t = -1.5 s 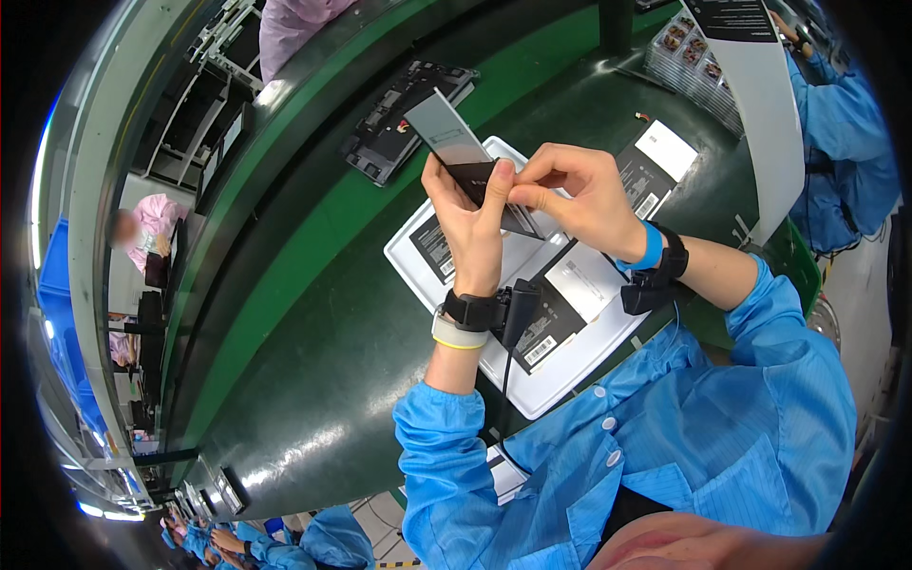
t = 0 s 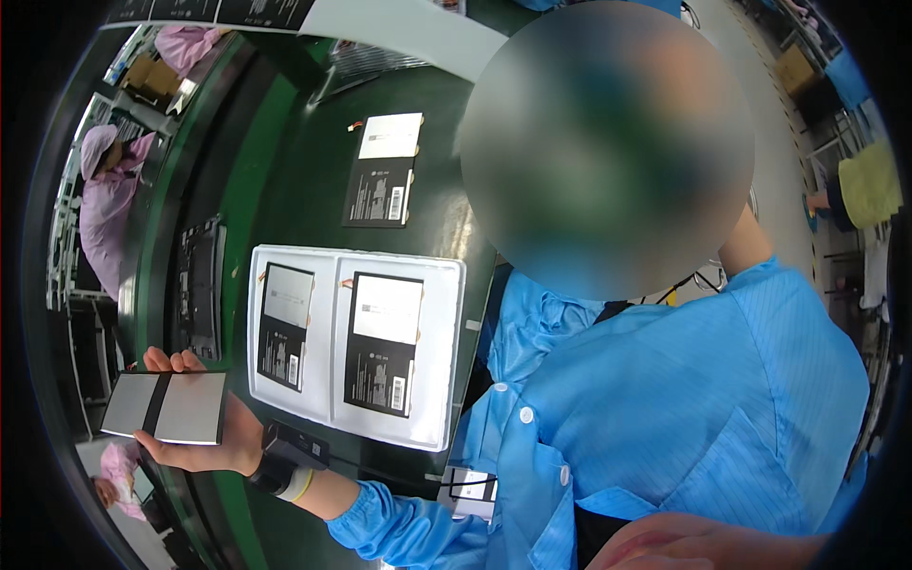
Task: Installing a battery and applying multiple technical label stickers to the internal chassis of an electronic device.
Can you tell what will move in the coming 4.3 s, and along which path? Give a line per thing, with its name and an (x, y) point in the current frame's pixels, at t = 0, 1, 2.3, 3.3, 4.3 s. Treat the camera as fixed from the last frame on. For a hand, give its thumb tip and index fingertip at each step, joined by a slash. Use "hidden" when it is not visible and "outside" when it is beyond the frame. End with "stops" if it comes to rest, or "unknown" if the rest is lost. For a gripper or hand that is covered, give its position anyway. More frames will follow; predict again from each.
black and white flat battery: (165, 408) hidden (179, 222) (211, 318) (213, 325)
open dark device chassis: (200, 289) (200, 289) (204, 304) (190, 325) (191, 331)
left hand: (138, 430)/(143, 356) (296, 309)/(203, 267) (204, 297)/(199, 307) (228, 374)/(175, 361) (232, 385)/(185, 366)
right hand: (639, 30)/(636, 20) (231, 217)/(211, 211) (164, 178)/(165, 174) (184, 277)/(181, 270) (190, 290)/(183, 280)

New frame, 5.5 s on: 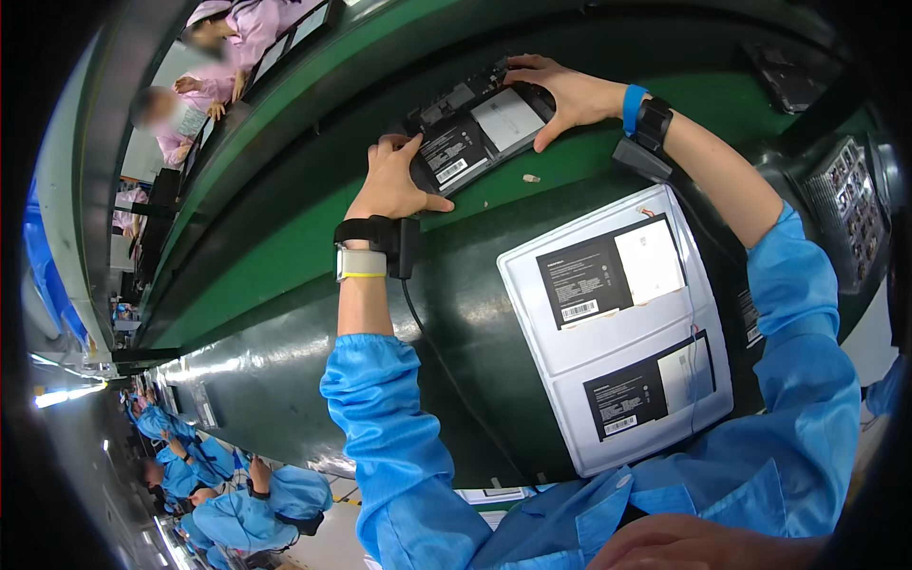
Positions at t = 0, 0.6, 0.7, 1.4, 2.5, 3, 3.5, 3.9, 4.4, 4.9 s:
black and white flat battery: (480, 137) (470, 133) (466, 138) (458, 142) (505, 188) stops
open dark device chassis: (477, 128) (459, 124) (460, 126) (448, 133) (491, 178) stops
left hand: (446, 209)/(417, 136) (477, 176)/(435, 130) (476, 175)/(437, 129) (477, 169)/(442, 125) (421, 185)/(419, 165) (476, 195)/(486, 188) (478, 204)/(483, 193) (483, 206)/(487, 195) (490, 209)/(494, 199) (496, 205)/(498, 193)
right hand: (540, 147)/(507, 80) (513, 158)/(479, 101) (506, 164)/(471, 110) (484, 162)/(458, 113) (504, 95)/(483, 89) unknown

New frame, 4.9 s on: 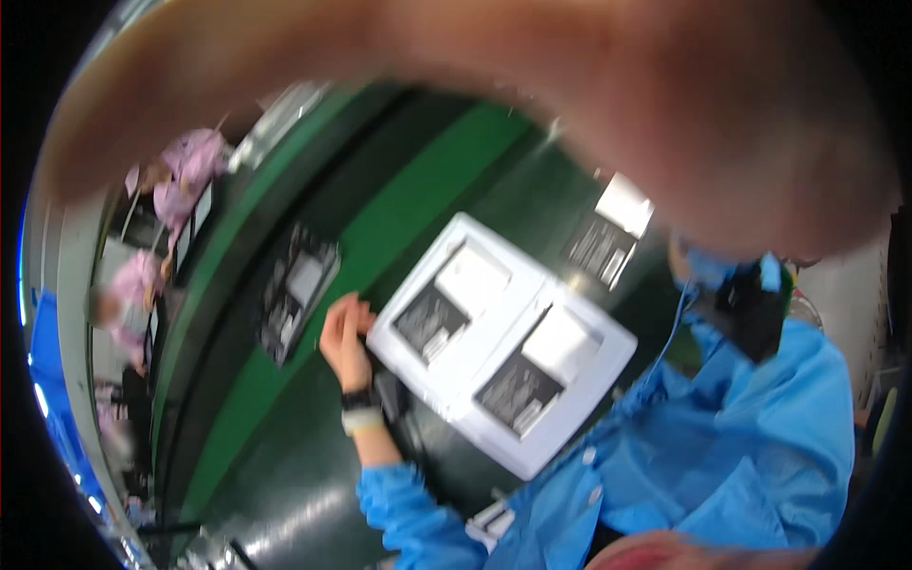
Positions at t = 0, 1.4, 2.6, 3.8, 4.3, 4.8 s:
black and white flat battery: (611, 231) (611, 231) (549, 210) (508, 208) (482, 199) (492, 204)
left hand: (353, 304)/(355, 295) (456, 327)/(425, 285) (532, 196)/(520, 190) (503, 198)/(475, 185) (480, 186)/(468, 183) (479, 187)/(473, 186)
right hand: (569, 12)/(430, 53) (525, 286)/(501, 240) (565, 170)/(558, 163) (543, 208)/(538, 209) (544, 207)/(538, 206) (534, 227)/(532, 223)

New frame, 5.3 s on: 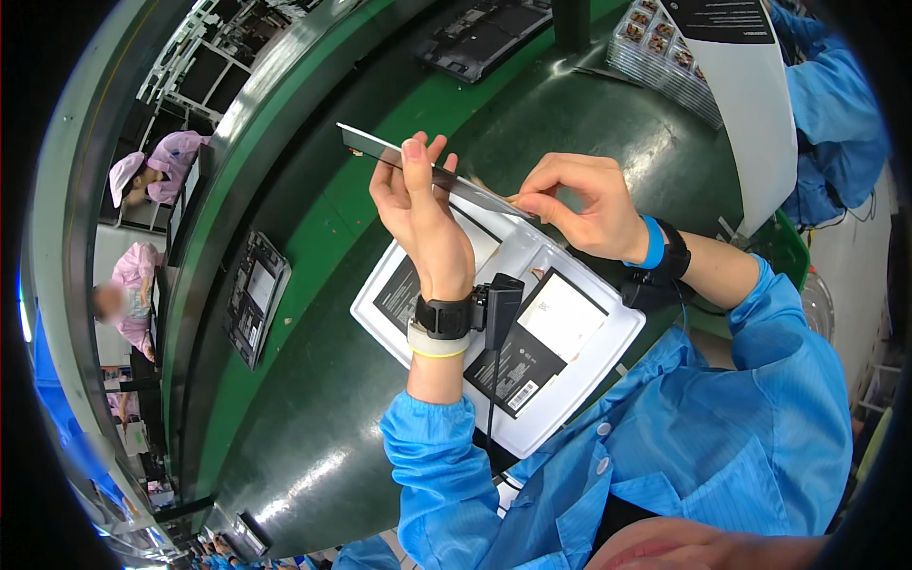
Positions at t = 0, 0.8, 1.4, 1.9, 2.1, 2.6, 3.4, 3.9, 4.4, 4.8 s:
black and white flat battery: (435, 174) (332, 210) (397, 144) (461, 184) (420, 154) outside outside (464, 5) (461, 20) (456, 23)
open dark device chassis: (484, 36) (484, 36) (484, 36) (484, 36) (484, 36) (484, 36) (453, 67) (429, 100) (420, 114) (416, 117)
tan adhesive backing strips: (499, 195) (831, 204) hidden hidden hidden hidden hidden hidden hidden hidden
left hand: (403, 146)/(405, 143) (241, 193)/(330, 124) (453, 167)/(419, 118) (526, 214)/(442, 122) (466, 182)/(386, 109) (460, 96)/(402, 93) (404, 116)/(400, 109) (405, 124)/(393, 123) (409, 118)/(394, 125) (403, 115)/(402, 128)
right hand: (526, 204)/(524, 194) (847, 238)/(849, 224) (780, 293)/(778, 287) (515, 77)/(487, 64) (419, 75)/(422, 71) outside (596, 21)/(587, 17) outside outside outside

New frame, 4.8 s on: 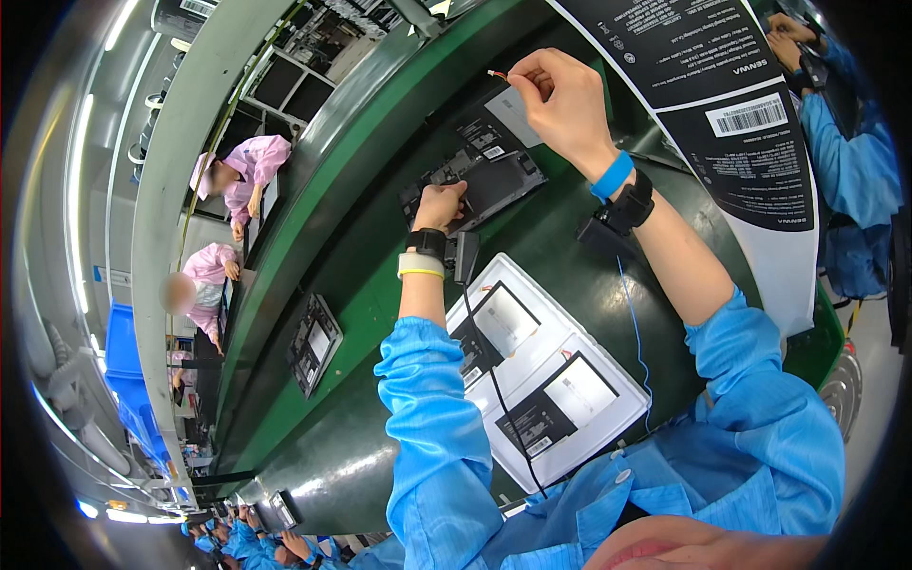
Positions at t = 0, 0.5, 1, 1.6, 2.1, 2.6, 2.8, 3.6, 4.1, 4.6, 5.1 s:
black and white flat battery: (502, 125) (466, 186) (461, 201) (464, 208) (460, 212) (460, 214) (461, 215) (455, 220) (451, 222) (448, 228) (446, 230)
open dark device chassis: (477, 185) (471, 189) (463, 199) (465, 206) (461, 205) (459, 209) (459, 209) (449, 214) (443, 213) (440, 218) (440, 220)
left hand: (465, 181)/(465, 193) (451, 198)/(451, 197) (439, 262)/(399, 196) (434, 267)/(412, 199) (431, 274)/(418, 205) (432, 274)/(412, 207) (432, 275)/(415, 207) (427, 280)/(413, 215) (445, 273)/(425, 217) (453, 269)/(427, 221) (456, 265)/(431, 218)
right hand: (518, 78)/(519, 77) (492, 134)/(493, 131) (485, 148)/(487, 147) (484, 156)/(487, 154) (483, 175)/(487, 163) (499, 197)/(477, 160) (499, 206)/(478, 161) (494, 236)/(475, 172) (488, 236)/(470, 177) (478, 248)/(453, 202) (466, 253)/(445, 211)

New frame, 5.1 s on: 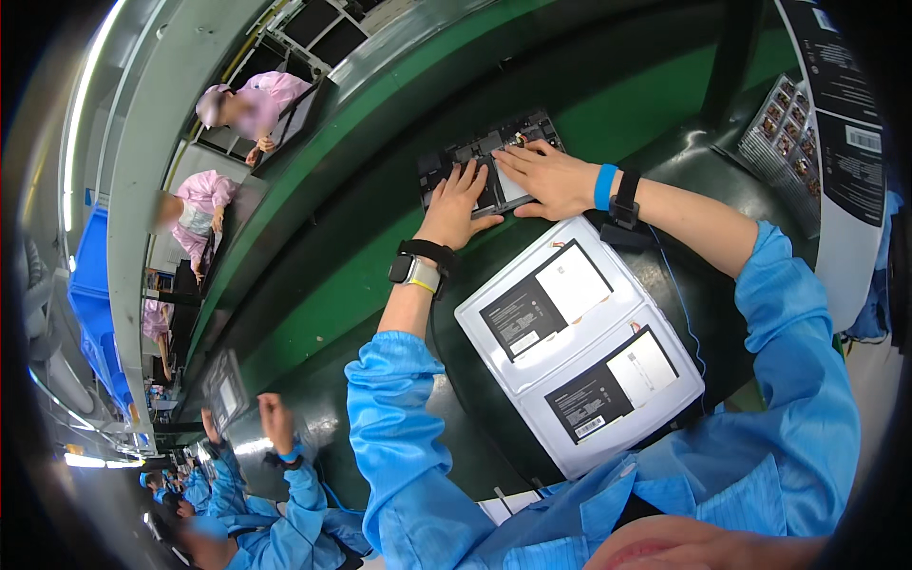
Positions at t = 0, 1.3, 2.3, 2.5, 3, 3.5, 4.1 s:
black and white flat battery: (496, 181) (471, 176) (462, 183) (468, 182) (519, 226) (551, 246) (541, 243)
open dark device chassis: (492, 168) (463, 167) (462, 175) (465, 175) (479, 199) (502, 217) (499, 218)
left hand: (500, 221)/(481, 165) (459, 220)/(422, 196) (402, 205)/(403, 215) (421, 203)/(416, 219) (447, 270)/(398, 239) (467, 313)/(426, 276) (450, 292)/(421, 266)
right hand: (517, 208)/(501, 160) (528, 172)/(512, 137) (582, 150)/(577, 150) (538, 147)/(537, 147) (587, 177)/(587, 161) (633, 186)/(616, 158) (622, 193)/(608, 168)

